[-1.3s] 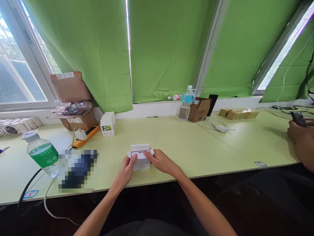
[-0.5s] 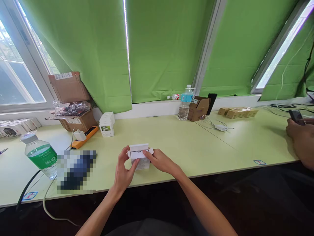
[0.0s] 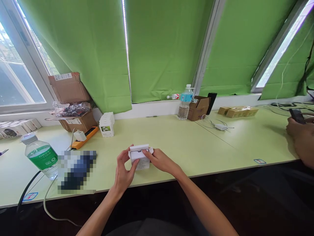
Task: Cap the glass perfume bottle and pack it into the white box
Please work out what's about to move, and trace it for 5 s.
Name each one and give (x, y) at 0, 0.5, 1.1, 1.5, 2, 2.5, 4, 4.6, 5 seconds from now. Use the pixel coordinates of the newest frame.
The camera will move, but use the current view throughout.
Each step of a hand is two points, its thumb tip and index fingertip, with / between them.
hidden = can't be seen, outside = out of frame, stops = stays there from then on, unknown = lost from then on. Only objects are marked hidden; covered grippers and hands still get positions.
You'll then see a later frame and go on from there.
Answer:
left hand: (137, 162)/(129, 151) (136, 161)/(131, 151) (137, 161)/(135, 152) (137, 161)/(135, 153) (137, 161)/(135, 151) (137, 160)/(136, 149) (132, 157)/(135, 150) stops
right hand: (145, 152)/(147, 161) (145, 151)/(147, 161) (145, 151)/(150, 162) (145, 152)/(149, 162) (145, 153)/(144, 157) (151, 146)/(149, 157) (146, 150)/(145, 157) stops

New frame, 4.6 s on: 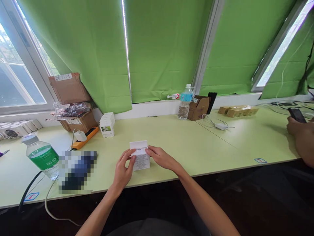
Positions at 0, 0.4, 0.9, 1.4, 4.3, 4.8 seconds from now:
right hand: (146, 150)/(145, 156) (146, 150)/(146, 155) (147, 154)/(142, 147) stops

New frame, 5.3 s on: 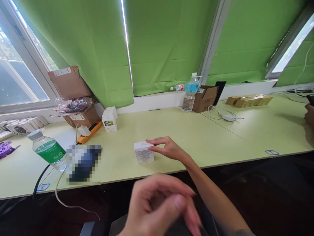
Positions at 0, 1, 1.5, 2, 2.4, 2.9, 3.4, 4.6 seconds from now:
left hand: (174, 192)/(178, 188) (139, 144)/(142, 143) (138, 145)/(142, 143) (138, 149)/(140, 142) (138, 147)/(140, 143) stops

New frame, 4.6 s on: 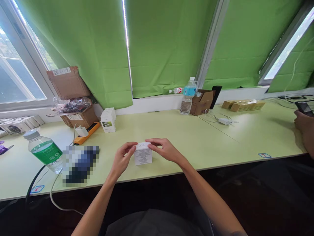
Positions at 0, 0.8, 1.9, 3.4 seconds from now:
left hand: (136, 147)/(138, 145) (136, 147)/(138, 144) (142, 152)/(141, 141) (139, 158)/(141, 152)
right hand: (150, 146)/(145, 141) (150, 145)/(147, 143) (147, 157)/(141, 143) (150, 158)/(146, 151)

